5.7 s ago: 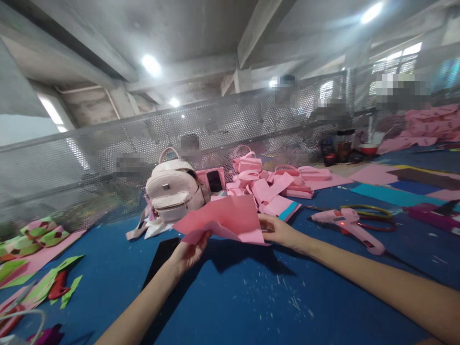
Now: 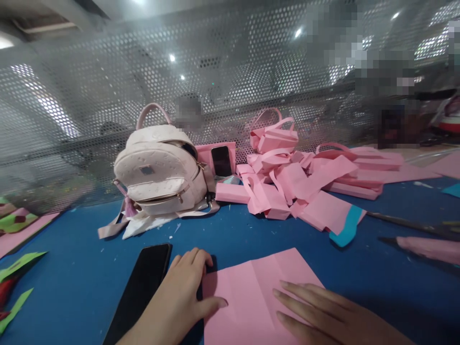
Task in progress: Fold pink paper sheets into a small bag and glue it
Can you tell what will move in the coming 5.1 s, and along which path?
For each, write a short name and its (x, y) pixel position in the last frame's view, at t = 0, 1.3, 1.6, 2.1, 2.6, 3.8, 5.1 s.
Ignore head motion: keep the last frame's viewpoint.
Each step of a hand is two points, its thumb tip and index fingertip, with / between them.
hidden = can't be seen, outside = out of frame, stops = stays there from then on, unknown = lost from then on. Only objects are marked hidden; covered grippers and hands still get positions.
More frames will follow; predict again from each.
pink paper sheet: (255, 302) outside outside outside outside outside outside
left hand: (220, 297)/(213, 269) (233, 294)/(225, 277) (230, 297)/(224, 276) (231, 300)/(225, 275) (225, 292)/(220, 270) outside/(240, 334) outside
right hand: outside/(275, 320) (358, 293)/(323, 267) (361, 296)/(322, 267) (358, 293)/(320, 265) (371, 314)/(329, 272) (381, 294)/(399, 308) (259, 264)/(249, 264)

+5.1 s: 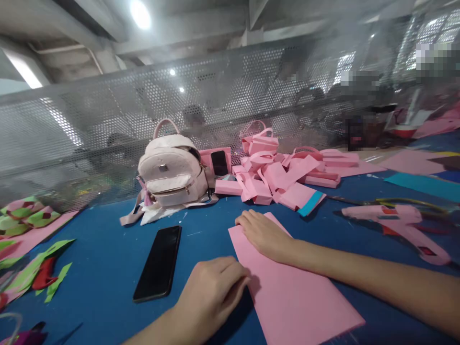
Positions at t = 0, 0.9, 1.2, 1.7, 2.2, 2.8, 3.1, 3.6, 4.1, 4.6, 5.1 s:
pink paper sheet: (287, 286) (271, 260) (270, 262) (272, 264) (273, 263) (275, 265) (279, 268) stops
left hand: (248, 278)/(254, 288) (239, 282)/(250, 262) (243, 291)/(250, 261) (243, 292)/(249, 262) (240, 283)/(249, 261) (237, 277)/(250, 269) (243, 287)/(257, 283) (240, 285)/(255, 284) (244, 290)/(260, 294) (243, 289)/(259, 292) (244, 289)/(259, 290)
right hand: (246, 227)/(240, 229) (238, 226)/(239, 223) (237, 223)/(241, 226) stops

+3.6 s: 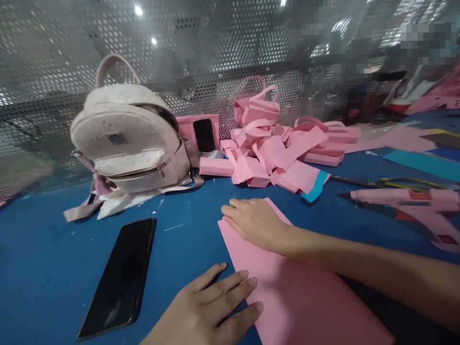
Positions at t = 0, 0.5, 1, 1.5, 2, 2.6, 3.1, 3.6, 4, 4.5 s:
pink paper sheet: (293, 286) (292, 286) (293, 285) (291, 283) (292, 283) (293, 284) (294, 286) (303, 294) (308, 321) (302, 304)
left hand: (240, 317)/(261, 306) (247, 327)/(269, 324) (246, 324)/(268, 322) (248, 324)/(268, 320) (245, 325)/(268, 319) (242, 327)/(266, 319) (244, 286)/(257, 259) (264, 273)/(252, 241) (263, 292)/(268, 260) (269, 292)/(294, 262)
right hand: (226, 215)/(231, 217) (226, 216)/(231, 218) (226, 216)/(231, 218) (226, 216)/(231, 218) (225, 216)/(231, 217) (225, 214)/(229, 213) (229, 212)/(228, 217) (228, 223)/(230, 222) (297, 280)/(260, 265) (386, 317)/(324, 278)

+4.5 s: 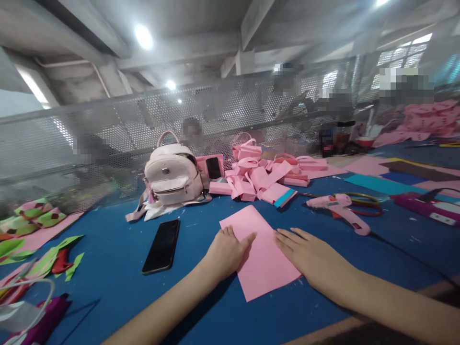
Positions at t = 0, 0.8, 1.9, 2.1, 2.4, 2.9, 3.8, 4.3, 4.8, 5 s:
right hand: (300, 257)/(273, 241) (268, 221)/(263, 221) (292, 243)/(274, 236) (300, 251)/(280, 240) (312, 265)/(283, 251) (331, 272)/(294, 257) (317, 264)/(285, 247) (333, 270)/(292, 261) (353, 292)/(306, 277) (357, 291)/(307, 277)

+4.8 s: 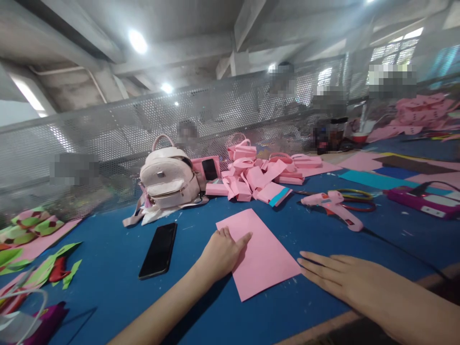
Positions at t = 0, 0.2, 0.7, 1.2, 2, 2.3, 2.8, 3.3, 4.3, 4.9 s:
pink paper sheet: (257, 254) (258, 253) (258, 254) (259, 254) (253, 249) (251, 247) (249, 249) (244, 244) (243, 239) (237, 235)
left hand: (235, 246)/(251, 231) (235, 246)/(251, 231) (237, 243)/(246, 229) (236, 242)/(243, 229) (218, 219)/(217, 212) (217, 216)/(217, 217) (217, 216)/(216, 220) (214, 216)/(213, 218) (216, 215)/(217, 221) (212, 214)/(207, 230)
right hand: (346, 287)/(299, 275) (348, 286)/(299, 274) (257, 216)/(251, 206) (252, 209)/(246, 198) (250, 216)/(246, 209) (249, 214)/(246, 208) (248, 212)/(248, 211) (252, 200)/(253, 204) (248, 210)/(261, 217) (247, 212)/(259, 223)

